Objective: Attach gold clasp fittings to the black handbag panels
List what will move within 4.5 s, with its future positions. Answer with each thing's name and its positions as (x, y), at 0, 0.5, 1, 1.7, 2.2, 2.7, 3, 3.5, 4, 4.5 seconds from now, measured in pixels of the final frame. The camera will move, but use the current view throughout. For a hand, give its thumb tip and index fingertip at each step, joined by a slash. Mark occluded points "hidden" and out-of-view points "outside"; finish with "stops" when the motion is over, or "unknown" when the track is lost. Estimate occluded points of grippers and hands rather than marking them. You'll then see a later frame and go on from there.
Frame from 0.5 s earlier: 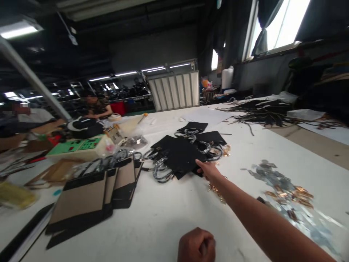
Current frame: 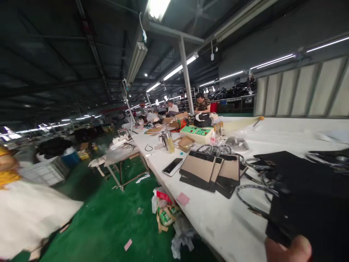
black handbag panel with handle: (347, 237) outside outside outside outside outside outside outside outside outside
small gold clasp fitting: hidden hidden outside outside outside (298, 244) (290, 241) (287, 238) (285, 232) (283, 227)

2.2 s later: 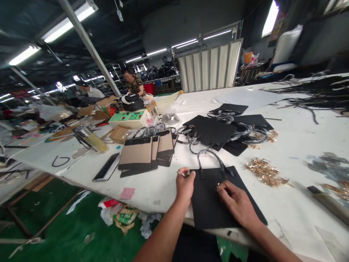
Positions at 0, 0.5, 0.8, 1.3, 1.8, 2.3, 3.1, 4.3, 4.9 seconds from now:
black handbag panel with handle: (224, 198) (220, 198) (219, 200) (219, 199) (221, 198) (213, 185) (222, 197) stops
small gold clasp fitting: (219, 185) (202, 177) (199, 178) (198, 177) (197, 174) (196, 171) (199, 184) (199, 185) (199, 188)
small gold clasp fitting: hidden hidden hidden hidden hidden (292, 173) hidden (227, 171) (226, 167)
right hand: (217, 185)/(222, 196) (203, 180)/(206, 186) (199, 181)/(203, 185) (198, 180)/(203, 187) (196, 178)/(199, 182) (282, 178)/(277, 176) (315, 173)/(311, 173) (228, 174)/(227, 174) (226, 168)/(226, 168)

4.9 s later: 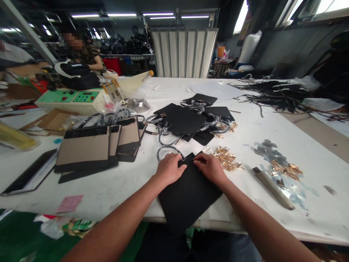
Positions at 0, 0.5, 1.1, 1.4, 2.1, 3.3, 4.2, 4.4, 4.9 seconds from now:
black handbag panel with handle: (188, 193) (186, 197) (188, 194) (188, 194) (178, 197) (182, 187) stops
small gold clasp fitting: (166, 187) (165, 189) (165, 189) (165, 189) (158, 179) (163, 171) stops
small gold clasp fitting: (195, 161) hidden hidden hidden (196, 166) (192, 178) (196, 185) stops
left hand: (184, 165)/(181, 161) (189, 163)/(184, 163) (191, 163)/(190, 165) (194, 164)/(193, 165) (193, 165)/(192, 166) (193, 181)/(192, 175) (199, 187)/(195, 182) stops
right hand: (195, 162)/(195, 161) (195, 164)/(193, 162) (197, 165)/(194, 162) (200, 166)/(196, 161) (214, 173)/(212, 160) (198, 179)/(195, 179) (198, 188)/(200, 186) (199, 189)/(201, 189) (202, 183)/(199, 183)

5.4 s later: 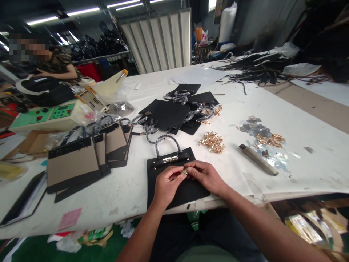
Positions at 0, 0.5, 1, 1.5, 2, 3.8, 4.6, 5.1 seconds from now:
black handbag panel with handle: (176, 178) (176, 178) (175, 181) (178, 179) (178, 180) (173, 190) (176, 186) (178, 182)
small gold clasp fitting: (185, 172) (177, 175) (161, 170) (171, 157) hidden (168, 167) (171, 168) (171, 167)
left hand: (185, 175)/(184, 170) (167, 179)/(163, 170) (158, 170)/(144, 160) (154, 162)/(156, 163) (154, 165)/(158, 165) (151, 164)/(154, 170) (155, 168)/(157, 167) (155, 167)/(158, 164)
right hand: (188, 170)/(185, 171) (178, 178)/(177, 177) (163, 170)/(164, 171) (172, 159)/(169, 155) (174, 159)/(167, 154) (174, 168)/(173, 167) (171, 169)/(171, 169) (170, 165)/(170, 162)

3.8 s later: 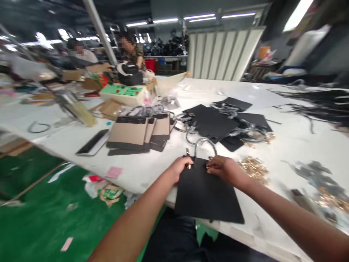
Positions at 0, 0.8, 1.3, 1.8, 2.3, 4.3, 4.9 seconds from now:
black handbag panel with handle: (206, 191) (210, 189) (212, 186) (209, 191) (209, 191) (140, 125) (140, 125)
black handbag panel with handle: (213, 123) (213, 123) (213, 123) (213, 123) (213, 123) (238, 123) (189, 171)
left hand: (197, 158)/(198, 164) (197, 163)/(198, 162) (197, 162)/(199, 160) (197, 163)/(199, 161) (191, 155)/(207, 155) (167, 147)/(162, 134) (174, 173)/(176, 158)
right hand: (214, 171)/(213, 170) (211, 171)/(209, 171) (211, 167)/(209, 164) (210, 168)/(209, 170) (196, 187)/(207, 156) (283, 130)/(275, 130) (177, 196)/(173, 179)

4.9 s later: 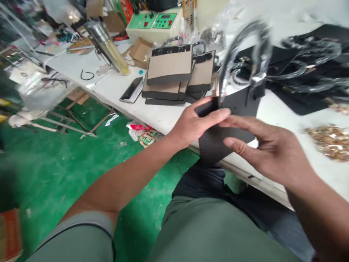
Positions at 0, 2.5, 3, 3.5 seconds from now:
black handbag panel with handle: (226, 125) hidden hidden (272, 131)

